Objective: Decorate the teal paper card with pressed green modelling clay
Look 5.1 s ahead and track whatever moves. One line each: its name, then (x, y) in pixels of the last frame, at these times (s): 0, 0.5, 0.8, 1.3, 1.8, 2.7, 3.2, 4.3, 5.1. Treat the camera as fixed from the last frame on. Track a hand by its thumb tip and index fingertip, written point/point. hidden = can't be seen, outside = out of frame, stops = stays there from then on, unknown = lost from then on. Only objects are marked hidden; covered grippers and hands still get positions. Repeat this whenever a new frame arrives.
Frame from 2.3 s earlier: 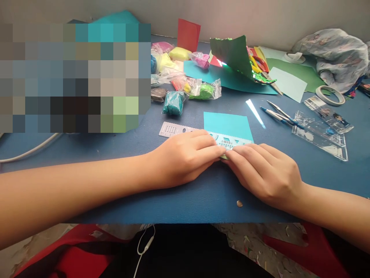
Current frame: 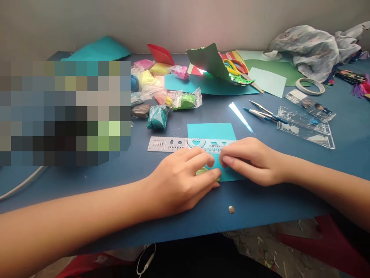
light green clay piece: (203, 171) (205, 171) (204, 170) (208, 174) (211, 179) (211, 178) (211, 173) (211, 173) (199, 170)
left hand: (216, 180)/(214, 176) (215, 180)/(219, 182) (216, 179)/(219, 182) (218, 179)/(217, 184) (222, 182)/(221, 175) (212, 188)/(219, 185) (209, 191)/(213, 183) (205, 179)/(211, 179) (205, 176)/(211, 167)
right hand: (225, 159)/(233, 171) (225, 146)/(230, 161) (226, 148)/(230, 162) (223, 162)/(230, 173) (222, 159)/(231, 171) (227, 167)/(231, 176) (228, 195)/(222, 188) (217, 181)/(224, 185) (222, 145)/(225, 158)

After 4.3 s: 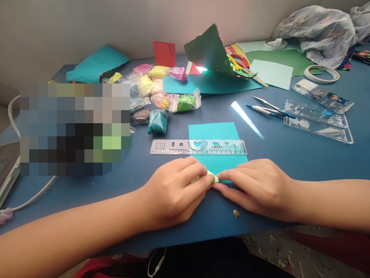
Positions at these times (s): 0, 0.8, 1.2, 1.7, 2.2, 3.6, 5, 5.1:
light green clay piece: (213, 177) (197, 176) (189, 184) stops
bag of dark teal clay: (158, 121) (158, 121) (161, 120) (162, 132) (156, 143) (158, 136) (166, 146) (168, 149)
left hand: (207, 184)/(214, 183) (206, 182)/(212, 171) (169, 125)/(151, 120) (160, 134)/(159, 130) (165, 133)/(152, 148) (162, 134)/(158, 122) (167, 148)/(162, 147) (170, 150)/(163, 149)
right hand: (220, 185)/(227, 188) (222, 149)/(227, 161) (218, 140)/(219, 140) (207, 145)/(212, 150) (170, 127)/(193, 139) (174, 158)/(159, 137) (158, 160)/(166, 137) (151, 167)/(167, 139)

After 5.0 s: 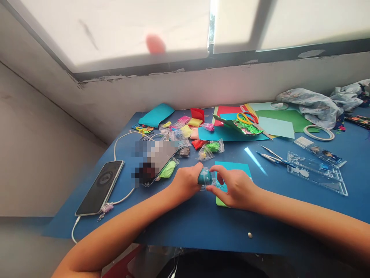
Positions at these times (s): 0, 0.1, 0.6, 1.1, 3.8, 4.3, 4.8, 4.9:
bag of dark teal clay: (205, 177) (206, 179) (208, 186) (205, 184) (202, 169) (203, 171) (202, 174) (200, 172)
left hand: (202, 177)/(199, 176) (204, 179)/(200, 178) (208, 181)/(201, 187) (205, 184)/(200, 188) (213, 176)/(207, 174) (215, 186)/(210, 167) (216, 191)/(209, 181) (216, 188)/(204, 181)
right hand: (209, 186)/(209, 174) (208, 190)/(210, 175) (208, 201)/(210, 184) (213, 188)/(217, 191) unknown

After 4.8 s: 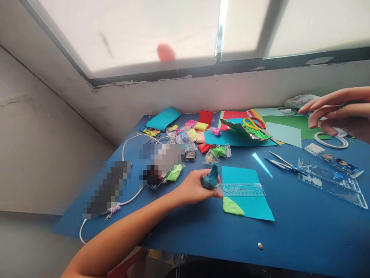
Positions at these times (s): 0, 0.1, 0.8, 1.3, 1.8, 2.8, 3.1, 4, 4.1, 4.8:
bag of dark teal clay: (210, 178) (207, 176) (205, 171) (208, 179) (206, 175) (213, 184) (206, 179) (216, 194) (214, 191) (213, 187)
dark teal clay lump: hidden hidden hidden (228, 180) (232, 191) hidden hidden hidden hidden hidden
left hand: (224, 196)/(217, 185) (224, 193)/(212, 186) (217, 179)/(209, 176) (208, 180)/(210, 175) (208, 175)/(203, 177) (222, 179)/(212, 182) (219, 174)/(208, 177) (228, 186)/(219, 190) (226, 183)/(217, 187) (228, 196)/(223, 201)

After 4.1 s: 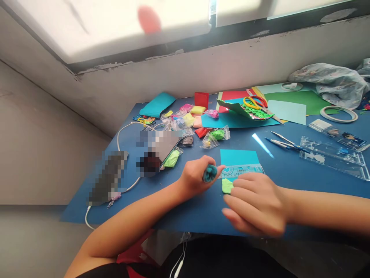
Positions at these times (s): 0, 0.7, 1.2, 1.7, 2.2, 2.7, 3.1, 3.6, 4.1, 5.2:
bag of dark teal clay: (210, 174) (208, 170) (207, 167) (208, 170) (208, 170) (202, 162) (212, 170) (204, 165) (211, 177) (209, 168)
left hand: (223, 165)/(213, 169) (224, 177)/(220, 183) (215, 172)/(215, 155) (214, 163)/(214, 165) (221, 167)/(216, 164) (209, 162)/(207, 151) (215, 163)/(217, 163) (219, 175)/(216, 153) (221, 188)/(214, 186) (215, 161)/(211, 162)
right hand: (221, 204)/(221, 196) (208, 203)/(214, 191) (214, 184)/(206, 166) (209, 192)/(204, 172) (215, 192)/(214, 189) (216, 172)/(209, 162) (205, 195)/(203, 175) (217, 173)/(213, 176) (210, 171)/(217, 176) (217, 164)/(220, 157)

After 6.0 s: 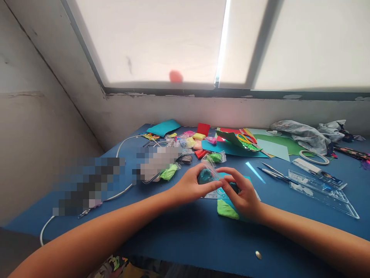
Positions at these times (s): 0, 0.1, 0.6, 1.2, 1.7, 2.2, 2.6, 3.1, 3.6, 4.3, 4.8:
bag of dark teal clay: (206, 175) (206, 175) (207, 181) (206, 185) (206, 190) (207, 196) (207, 200) (206, 197) (202, 194) (202, 166) hidden
dark teal clay lump: (234, 188) (234, 188) (233, 193) (232, 192) (231, 192) (230, 190) (228, 191) (229, 196) hidden hidden (222, 187)
bag of bright green clay: (216, 158) (216, 158) (216, 158) (216, 158) (216, 158) (216, 158) (216, 158) (216, 158) (216, 158) (215, 157) (206, 182)
left hand: (225, 184)/(212, 179) (226, 186)/(213, 181) (223, 191)/(214, 186) (214, 173)/(210, 177) (216, 177)/(212, 184) (220, 184)/(214, 186) (220, 182)/(212, 187) (220, 183)/(212, 189) (217, 182)/(206, 185) (200, 162)/(200, 147) (211, 178)/(212, 170)
right hand: (218, 180)/(213, 173) (220, 181)/(212, 173) (218, 189)/(204, 178) (216, 180)/(215, 185) (213, 184)/(214, 193) (214, 184)/(219, 194) (213, 186)/(218, 196) (213, 189)/(219, 201) (211, 190)/(230, 204) (220, 155)/(223, 162) (210, 182)/(210, 190)

